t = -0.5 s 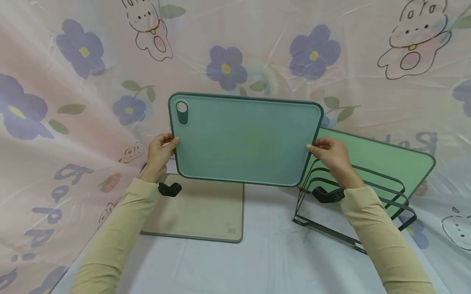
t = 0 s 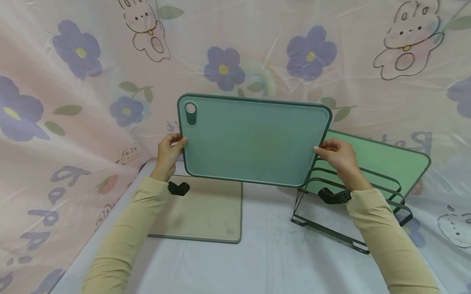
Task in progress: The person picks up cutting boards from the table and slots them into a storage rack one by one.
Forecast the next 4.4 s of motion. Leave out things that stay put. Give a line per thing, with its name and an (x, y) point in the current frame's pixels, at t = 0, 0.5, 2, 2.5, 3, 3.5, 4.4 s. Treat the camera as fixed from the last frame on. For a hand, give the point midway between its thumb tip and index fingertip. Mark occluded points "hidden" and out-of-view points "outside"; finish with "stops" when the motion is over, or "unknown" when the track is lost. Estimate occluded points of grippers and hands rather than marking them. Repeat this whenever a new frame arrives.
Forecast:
teal cutting board with dark green rim: (252, 140) (263, 141) (301, 146) (318, 148) (335, 148) (349, 155) (360, 169)
left hand: (186, 137) (197, 137) (231, 136) (244, 137) (257, 136) (269, 139) (283, 151)
right hand: (320, 146) (331, 148) (372, 158) (391, 163) (412, 168) (428, 176) (440, 196)

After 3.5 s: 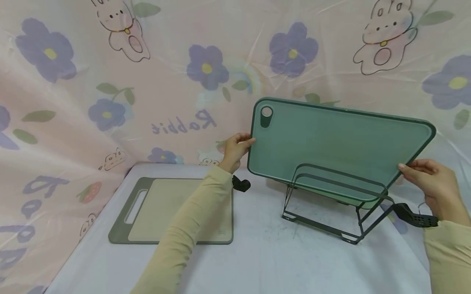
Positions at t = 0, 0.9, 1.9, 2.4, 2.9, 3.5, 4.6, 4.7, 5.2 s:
teal cutting board with dark green rim: (334, 150) (344, 164) (341, 168) stops
left hand: (256, 137) (270, 149) (269, 154) (269, 153) (268, 153) (258, 153) (224, 149) (220, 149) (203, 152)
right hand: (408, 167) (419, 185) (413, 188) unknown

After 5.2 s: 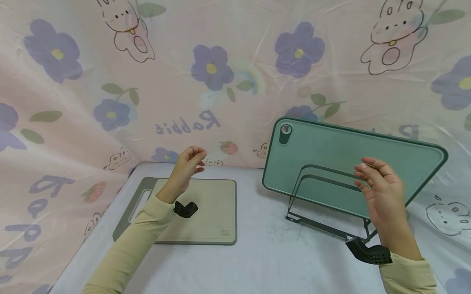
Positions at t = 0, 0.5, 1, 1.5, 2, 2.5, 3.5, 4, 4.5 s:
left hand: (207, 153) (185, 159) (165, 167) (153, 176) (140, 181) (134, 190) (129, 204) (127, 210) (127, 210)
right hand: (366, 163) (329, 169) (294, 177) (277, 185) (263, 191) (254, 199) (246, 209) (241, 211) (237, 212)

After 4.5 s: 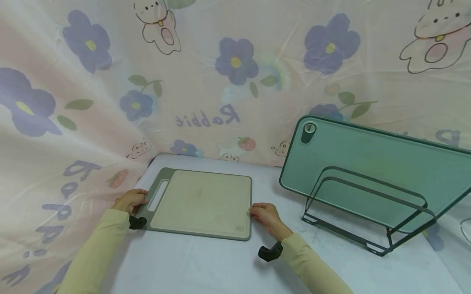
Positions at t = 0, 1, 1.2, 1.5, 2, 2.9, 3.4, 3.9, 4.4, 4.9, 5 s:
beige cutting board with gray handle: (197, 203) (198, 201) (199, 201) (200, 202) (203, 203) (211, 193) (218, 186) (224, 178) (229, 171) (233, 160) (233, 159)
left hand: (146, 199) (146, 197) (146, 197) (147, 198) (150, 198) (160, 189) (164, 182) (167, 173) (170, 168) (172, 159) (172, 158)
right hand: (253, 209) (251, 210) (252, 210) (253, 211) (256, 207) (269, 197) (277, 192) (286, 185) (294, 181) (300, 169) (302, 166)

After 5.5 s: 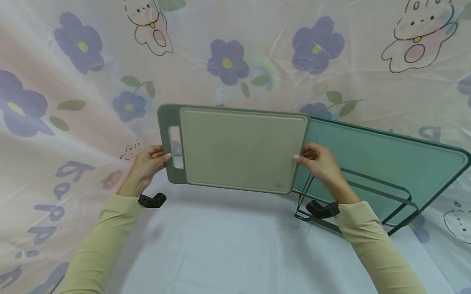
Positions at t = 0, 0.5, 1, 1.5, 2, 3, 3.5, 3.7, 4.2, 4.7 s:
beige cutting board with gray handle: (232, 149) (247, 147) (259, 147) (272, 148) (289, 150) (326, 155) (343, 160) (351, 161) (367, 168) (371, 175)
left hand: (170, 152) (184, 151) (195, 149) (208, 148) (223, 149) (251, 149) (264, 150) (271, 152) (282, 156) (288, 162)
right hand: (300, 156) (314, 154) (325, 156) (341, 157) (359, 161) (399, 173) (418, 179) (427, 182) unknown

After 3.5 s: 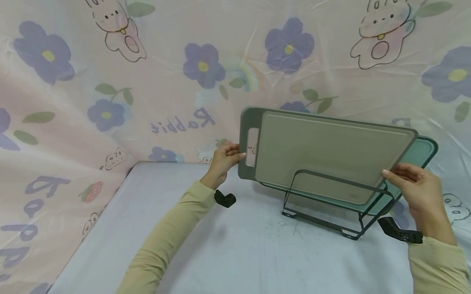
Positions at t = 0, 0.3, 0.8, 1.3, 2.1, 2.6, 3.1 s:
beige cutting board with gray handle: (320, 155) (328, 156) (342, 162) (347, 168) (343, 179) stops
left hand: (246, 151) (253, 152) (263, 155) (270, 160) (271, 168) (270, 171) (270, 172)

